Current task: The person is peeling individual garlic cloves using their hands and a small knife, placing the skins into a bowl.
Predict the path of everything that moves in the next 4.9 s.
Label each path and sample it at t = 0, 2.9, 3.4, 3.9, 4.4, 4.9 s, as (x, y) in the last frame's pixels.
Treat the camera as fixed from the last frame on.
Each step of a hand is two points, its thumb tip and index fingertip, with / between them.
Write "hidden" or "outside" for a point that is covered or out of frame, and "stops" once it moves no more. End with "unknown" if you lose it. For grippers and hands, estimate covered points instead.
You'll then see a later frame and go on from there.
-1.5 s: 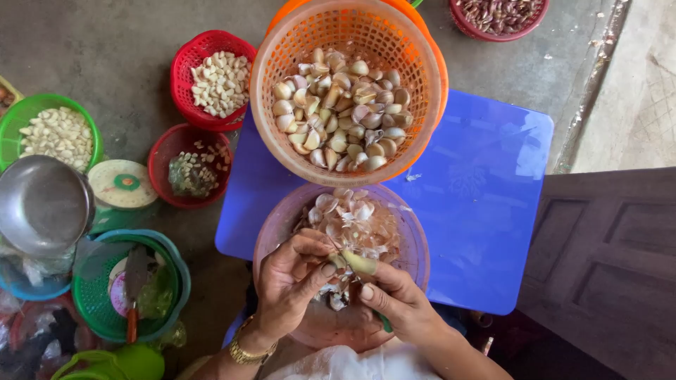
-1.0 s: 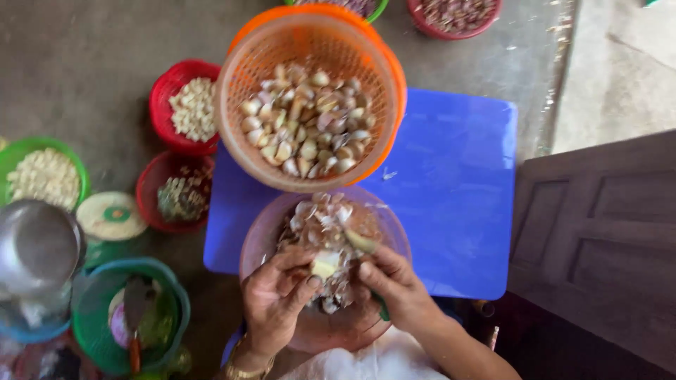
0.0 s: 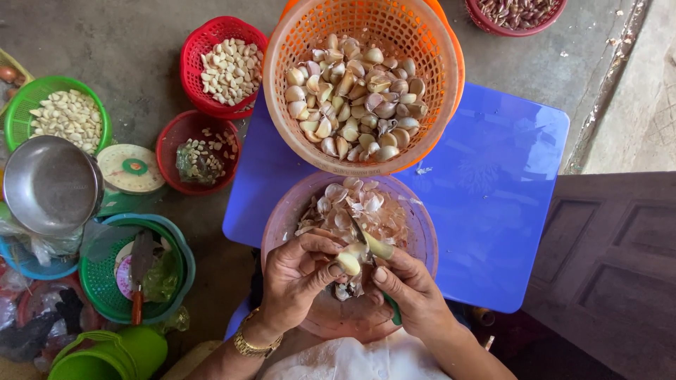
small green-handled knife: (375, 268) hidden (379, 261) (403, 244) (401, 260) (379, 270)
garlic clove: hidden hidden hidden hidden (346, 211) (356, 242)
left hand: (340, 270)/(337, 252) (209, 176)/(205, 169) (295, 87)/(314, 81) (277, 71)/(292, 80) (346, 220)/(348, 199) (358, 250)/(353, 233)

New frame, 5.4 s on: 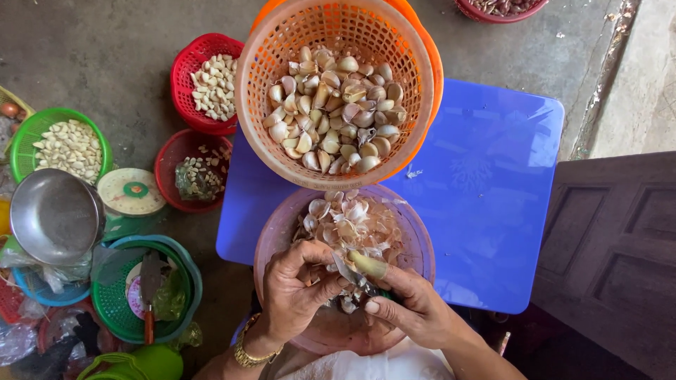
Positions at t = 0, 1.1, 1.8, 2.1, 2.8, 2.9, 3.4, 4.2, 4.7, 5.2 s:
small green-handled knife: (364, 283) (373, 279) (368, 285) (370, 282) (369, 277) (369, 277) (363, 276) (358, 266) (352, 269) (364, 276)
garlic clove: (340, 263) (327, 259) (328, 266) (333, 255) (348, 266) (347, 266) (336, 262) (193, 172) hidden hidden
left hand: (347, 279)/(337, 263) (324, 267)/(326, 252) (322, 255)/(323, 244) (327, 261)/(322, 238) (341, 270)/(338, 252) (342, 272)/(339, 256) (340, 277)/(339, 254) (200, 173)/(203, 162) (277, 113)/(281, 117) (273, 142)/(298, 125)
right hand: (368, 303)/(353, 256) (379, 292)/(359, 264) (367, 292)/(350, 249) (368, 294)/(357, 240) (369, 291)/(355, 251) (369, 291)/(355, 251) (366, 290)/(352, 248) (351, 283)/(338, 238) (345, 286)/(333, 243) (355, 290)/(340, 245)

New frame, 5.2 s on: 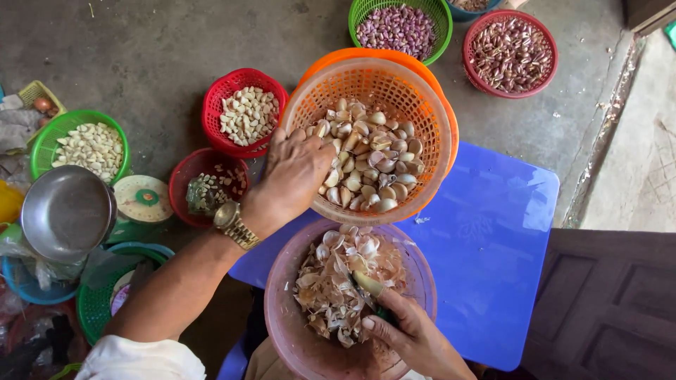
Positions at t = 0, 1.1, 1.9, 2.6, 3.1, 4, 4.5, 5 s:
small green-handled knife: (375, 307) (373, 310) (373, 309) (388, 306) (373, 326) (388, 295) (395, 295) (381, 312)
garlic clove: hidden (354, 284) (356, 291) (340, 285) (353, 298) (351, 303) (338, 290) (342, 296)
left hand: (305, 172)/(329, 160) (359, 295)/(351, 284) (356, 305)/(346, 294) (338, 295)/(340, 272) (354, 311)/(349, 292) (347, 306)/(349, 288) (337, 299)/(335, 281) (339, 303)/(339, 285)
right hand: (366, 320)/(355, 275) (371, 326)/(362, 278) (371, 318)/(360, 278) (383, 316)/(384, 264) (374, 341)/(360, 291) (384, 308)/(381, 264) (392, 310)/(390, 263) (379, 330)/(371, 280)

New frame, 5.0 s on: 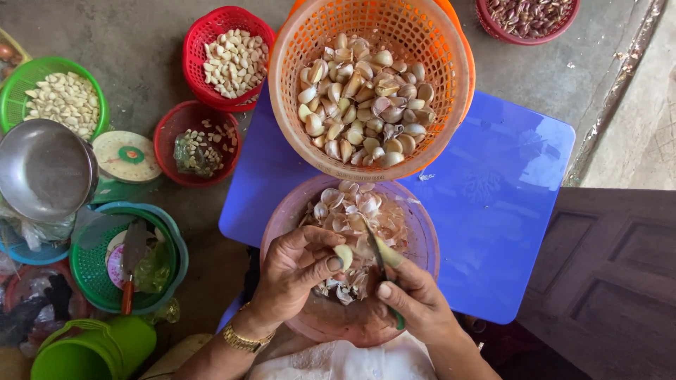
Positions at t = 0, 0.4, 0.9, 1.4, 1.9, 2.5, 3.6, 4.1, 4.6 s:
small green-handled knife: (382, 271) (376, 272) (363, 248) (426, 229) (406, 254) (385, 263) (375, 279) (366, 272) (364, 269)
garlic clove: (342, 255) (239, 227) (184, 90) hidden hidden hidden hidden hidden hidden
garlic clove: hidden hidden hidden hidden hidden (329, 210) (353, 252) (346, 257) (346, 255)
left hand: (338, 263)/(338, 244) (232, 227)/(239, 214) (165, 79)/(164, 82) (347, 287)/(339, 278) (295, 128)/(326, 125) (330, 210)/(338, 202) (355, 261)/(355, 249) (350, 263)/(351, 250) (351, 263)/(346, 253)
right hand: (381, 289)/(372, 239) (370, 278)/(365, 231) (359, 272)/(358, 219) (417, 246)/(435, 194) (397, 264)/(409, 210) (383, 275)/(382, 224) (374, 290)/(365, 242) (366, 290)/(360, 243) (365, 286)/(357, 240)

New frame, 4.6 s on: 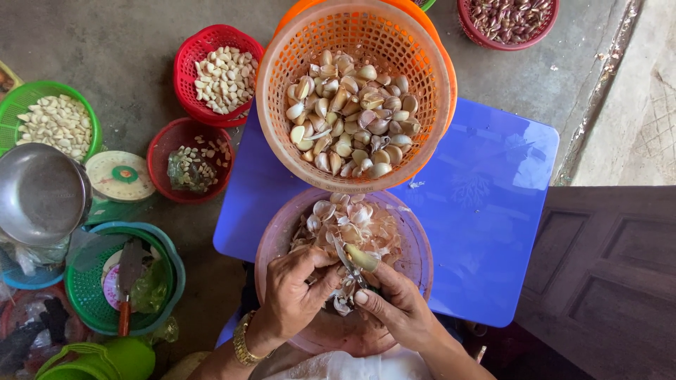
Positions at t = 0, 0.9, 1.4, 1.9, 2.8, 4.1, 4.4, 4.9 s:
small green-handled knife: (357, 277) (364, 293) (360, 297) (356, 301) (359, 285) (379, 273) (371, 272) (399, 266)
garlic clove: (338, 264) (331, 259) (313, 252) (300, 247) (338, 271) (326, 263) (241, 220) hidden
left hand: (342, 271)/(337, 262) (325, 269)/(324, 260) unknown
right hand: (358, 293)/(349, 248) (361, 285)/(343, 262) unknown

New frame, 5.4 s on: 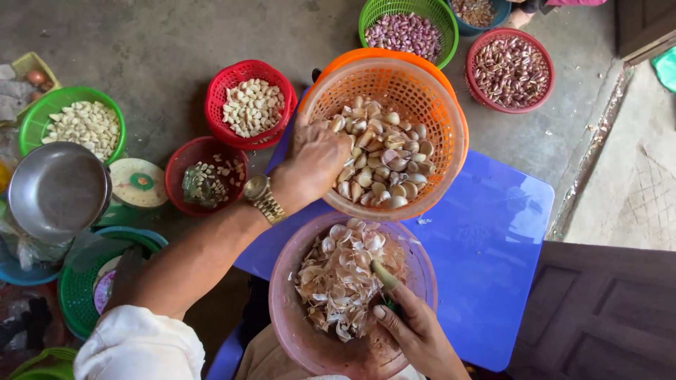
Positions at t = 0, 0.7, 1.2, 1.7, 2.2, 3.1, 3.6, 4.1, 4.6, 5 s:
small green-handled knife: (384, 296) (377, 299) (375, 298) (385, 289) (369, 302) (366, 303) (355, 305) (354, 299) (377, 298) (369, 292)
garlic clove: hidden (354, 272) (357, 275) (337, 264) (333, 273) (337, 274) (340, 275) (336, 275) (338, 280) (275, 225)
left hand: (316, 161)/(337, 168) (358, 284)/(357, 269) (365, 283)/(358, 275) (330, 256)/(342, 250) (331, 280)/(321, 269) (335, 288)/(337, 267) (338, 292)/(338, 269) (344, 292)/(339, 273) (335, 291)/(340, 271) (272, 237)/(277, 217)
right hand: (377, 308)/(375, 263) (383, 313)/(375, 264) (376, 313)/(366, 269) (384, 296)/(373, 262) (368, 311)/(362, 259) (363, 314)/(360, 262) (358, 320)/(351, 273) (356, 314)/(346, 274) (373, 306)/(367, 264) (371, 305)/(365, 263)

